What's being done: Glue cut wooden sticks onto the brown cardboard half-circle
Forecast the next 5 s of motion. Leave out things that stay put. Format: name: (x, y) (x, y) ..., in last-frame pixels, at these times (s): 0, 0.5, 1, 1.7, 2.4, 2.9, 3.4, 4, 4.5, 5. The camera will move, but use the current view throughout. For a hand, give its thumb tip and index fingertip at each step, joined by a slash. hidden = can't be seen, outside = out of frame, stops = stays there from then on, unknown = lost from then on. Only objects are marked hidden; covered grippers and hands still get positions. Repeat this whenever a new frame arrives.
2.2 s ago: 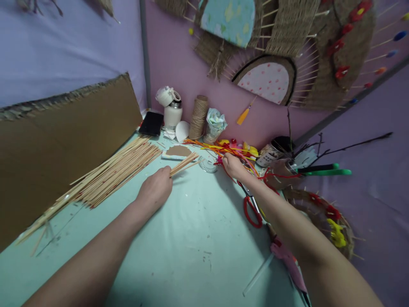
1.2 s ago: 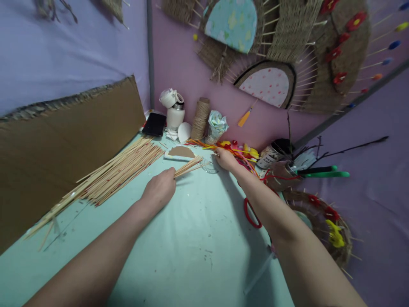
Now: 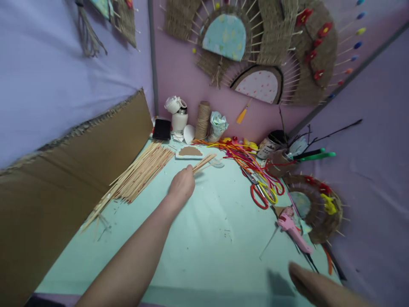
bunch of short cut wooden sticks: (201, 165) (210, 173) (238, 203) (277, 223) (269, 217) (237, 167) (227, 163) (224, 164) (224, 167) (220, 168)
brown cardboard half-circle with fabric edge: (190, 153) (190, 153) (190, 153) (207, 147) (230, 208) stops
pink hot glue gun: (291, 228) (291, 228) (291, 228) (291, 228) (291, 228) (291, 228) (291, 228) (291, 228) (286, 221) (282, 223)
left hand: (187, 176)/(192, 175) (216, 179)/(214, 184) (233, 218)/(227, 217) (206, 158)/(206, 138) (272, 214)/(259, 231) (239, 178)/(234, 183) (226, 169)/(221, 166) (219, 165)/(215, 166) (217, 162)/(214, 164) (211, 163)/(209, 166)

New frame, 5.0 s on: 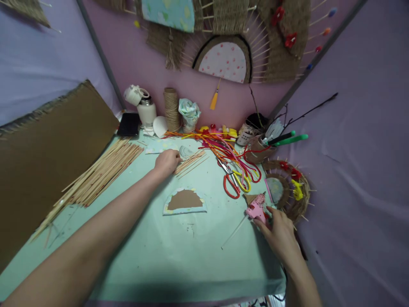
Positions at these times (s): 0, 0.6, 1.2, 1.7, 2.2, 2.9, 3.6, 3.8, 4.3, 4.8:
pink hot glue gun: (257, 210) (262, 213) (300, 225) (224, 218) (214, 219) (213, 218) (212, 221) (213, 221) (213, 224) (227, 220)
single cut wooden stick: hidden (171, 156) (185, 168) (187, 177) (177, 174) stops
left hand: (180, 158)/(179, 161) (175, 163)/(173, 166) (190, 175)/(188, 180) (192, 179)/(189, 186) (181, 175)/(180, 182) stops
right hand: (256, 215)/(264, 208) (261, 221)/(261, 209) (300, 228)/(282, 217) (221, 220)/(212, 230) (206, 222)/(199, 226) (203, 220)/(197, 224) (203, 225)/(198, 231) (202, 226)/(197, 230) (202, 230)/(199, 233) (218, 222)/(210, 232)

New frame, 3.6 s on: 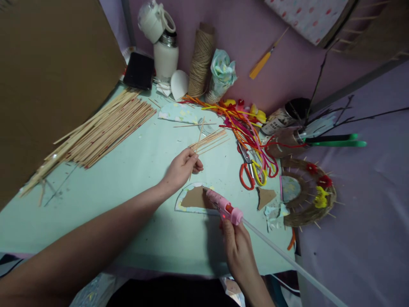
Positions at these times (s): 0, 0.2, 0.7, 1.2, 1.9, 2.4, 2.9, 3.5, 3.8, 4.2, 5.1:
pink hot glue gun: (224, 207) (224, 208) (223, 210) (241, 212) (245, 209) stops
single cut wooden stick: (196, 152) (195, 152) (196, 151) (199, 152) (203, 162) stops
left hand: (201, 154)/(197, 161) (201, 154)/(197, 161) (201, 154)/(197, 161) (203, 157)/(199, 161) (210, 169)/(206, 168) (209, 170)/(206, 169) (207, 170)/(206, 170) (206, 170)/(206, 169) (207, 170)/(205, 169) (206, 170)/(203, 168) (207, 165)/(202, 164)
right hand: (225, 217)/(213, 217) (223, 218)/(212, 216) (222, 221)/(214, 220) (243, 217)/(225, 220) (248, 215)/(228, 217) (246, 214)/(228, 216) stops

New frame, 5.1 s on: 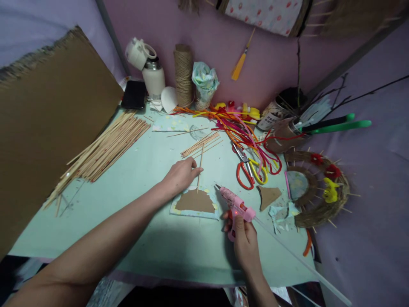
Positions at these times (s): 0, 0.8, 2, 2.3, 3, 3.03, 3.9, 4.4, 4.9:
bunch of short cut wooden sticks: (200, 144) (197, 138) (179, 135) stops
pink hot glue gun: (236, 207) (238, 207) (268, 205) (259, 207) stops
left hand: (200, 169)/(196, 169) (185, 146)/(189, 147) (203, 162)/(197, 172) (203, 163)/(198, 172) stops
right hand: (238, 213)/(224, 217) (238, 212)/(224, 217) (268, 211)/(275, 203) (245, 203)/(246, 190) (200, 183)/(201, 190) stops

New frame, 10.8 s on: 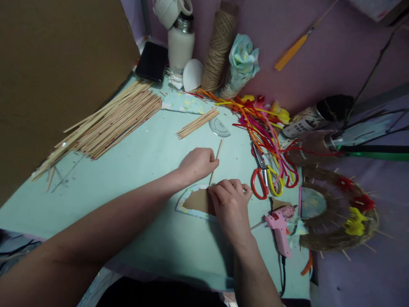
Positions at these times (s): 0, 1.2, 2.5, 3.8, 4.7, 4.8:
left hand: (214, 160)/(212, 164) (213, 160)/(212, 164) (210, 158)/(210, 162) (208, 152)/(200, 152) (215, 164)/(206, 164) (214, 164)/(206, 164)

